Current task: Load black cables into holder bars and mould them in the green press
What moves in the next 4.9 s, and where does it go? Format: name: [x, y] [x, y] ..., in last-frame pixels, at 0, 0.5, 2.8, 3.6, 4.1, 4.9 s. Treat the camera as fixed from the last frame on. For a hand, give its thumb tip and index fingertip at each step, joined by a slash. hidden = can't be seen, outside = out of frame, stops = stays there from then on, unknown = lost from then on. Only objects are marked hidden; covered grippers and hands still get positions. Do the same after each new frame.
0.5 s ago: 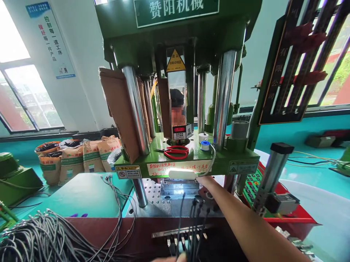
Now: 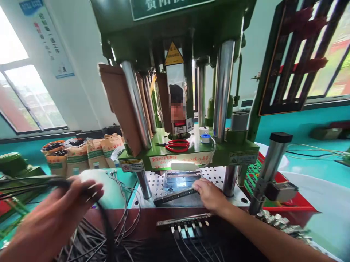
dark metal holder bar: [177, 196] [176, 200] [183, 200] stops
bunch of black cables with metal plugs: [194, 244] [194, 244] [193, 205] stops
right hand: [195, 185]/[195, 195] [195, 199]/[197, 202] [197, 171]/[196, 174] [196, 176]/[191, 177] [196, 176]/[191, 176] [196, 177]/[193, 176]

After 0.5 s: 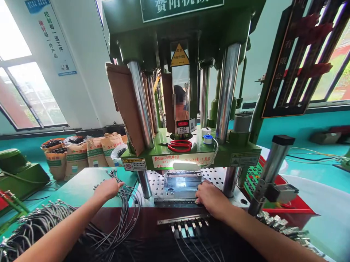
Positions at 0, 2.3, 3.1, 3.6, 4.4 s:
dark metal holder bar: [177, 200] [185, 201] stops
bunch of black cables with metal plugs: [194, 244] [194, 206] stops
left hand: [125, 184]/[117, 186] [180, 180]/[180, 179] [174, 184]/[179, 177] [179, 179]/[182, 178] [185, 177]/[185, 182]
right hand: [197, 200]/[199, 202] [198, 172]/[198, 175] [198, 176]/[192, 177] [198, 176]/[192, 177] [198, 177]/[195, 177]

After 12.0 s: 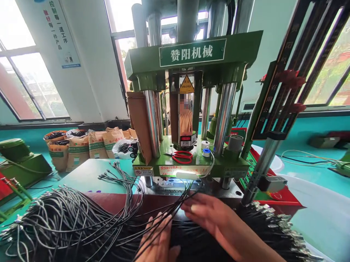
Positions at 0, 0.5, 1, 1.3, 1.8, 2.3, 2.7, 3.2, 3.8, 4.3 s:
bunch of black cables with metal plugs: [178, 204] [189, 200] stops
right hand: [198, 218]/[192, 203] [218, 250]/[202, 220] [213, 253]/[204, 214] outside/[205, 217] [210, 246]/[204, 237] [211, 246]/[206, 238] [191, 232]/[189, 237] [191, 230]/[189, 234] [192, 235]/[190, 237] [192, 232]/[190, 238]

